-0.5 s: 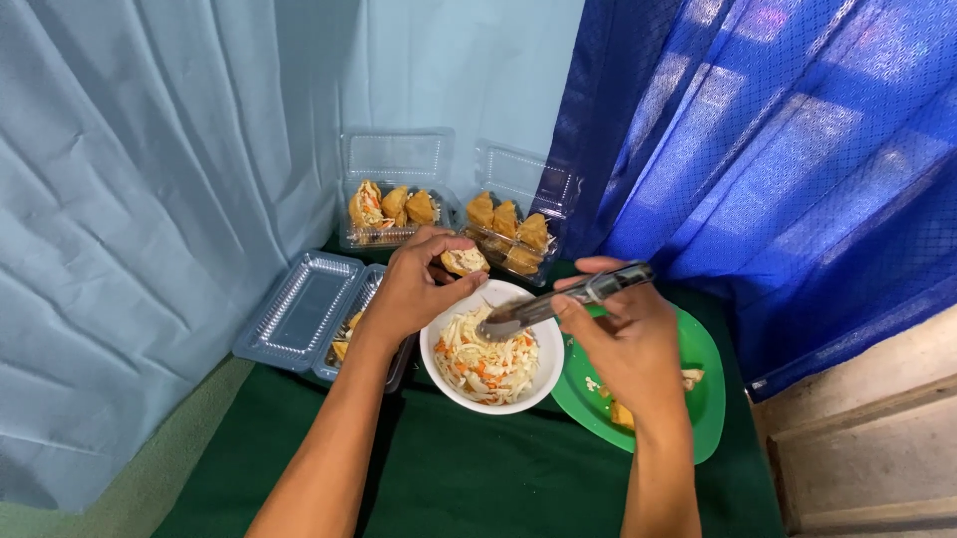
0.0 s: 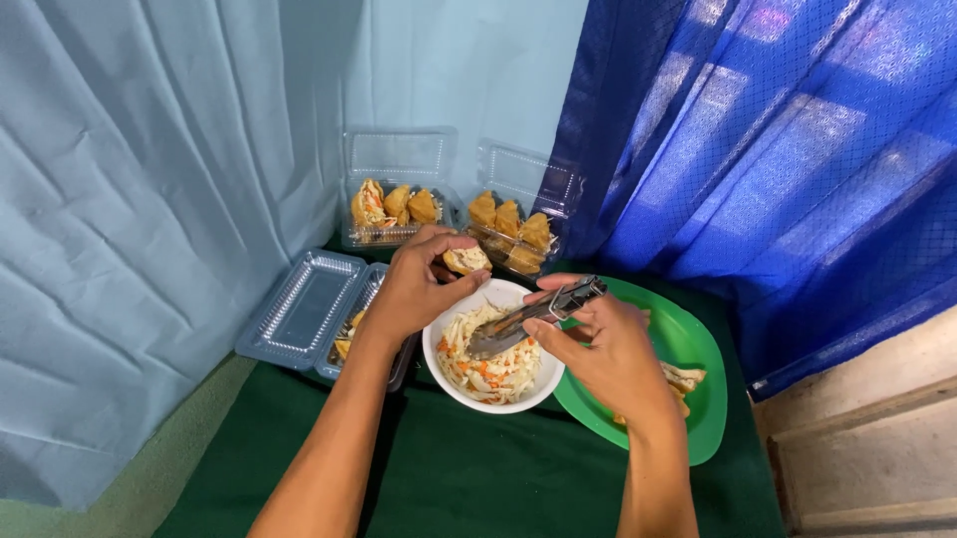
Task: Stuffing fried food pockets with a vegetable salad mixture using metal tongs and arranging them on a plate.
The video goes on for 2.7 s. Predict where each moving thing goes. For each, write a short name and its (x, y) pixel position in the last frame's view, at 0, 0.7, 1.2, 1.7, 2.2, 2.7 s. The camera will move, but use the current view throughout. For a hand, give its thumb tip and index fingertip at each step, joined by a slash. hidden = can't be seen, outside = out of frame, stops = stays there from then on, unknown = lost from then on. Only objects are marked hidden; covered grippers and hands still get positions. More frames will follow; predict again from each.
metal tongs: (535, 315) (622, 268) (591, 273) (591, 274) (582, 279) (603, 274)
fried tofu pocket: (467, 260) (476, 267) (492, 272) (486, 277) stops
left hand: (486, 276)/(473, 242) (494, 293)/(484, 245) (503, 307)/(494, 236) (476, 301)/(495, 242) (484, 299)/(495, 244) (486, 303)/(502, 255)
right hand: (532, 329)/(537, 281) (642, 267)/(669, 249) (590, 273)/(622, 251) (589, 276)/(621, 252) (576, 283)/(604, 253) (598, 288)/(637, 244)

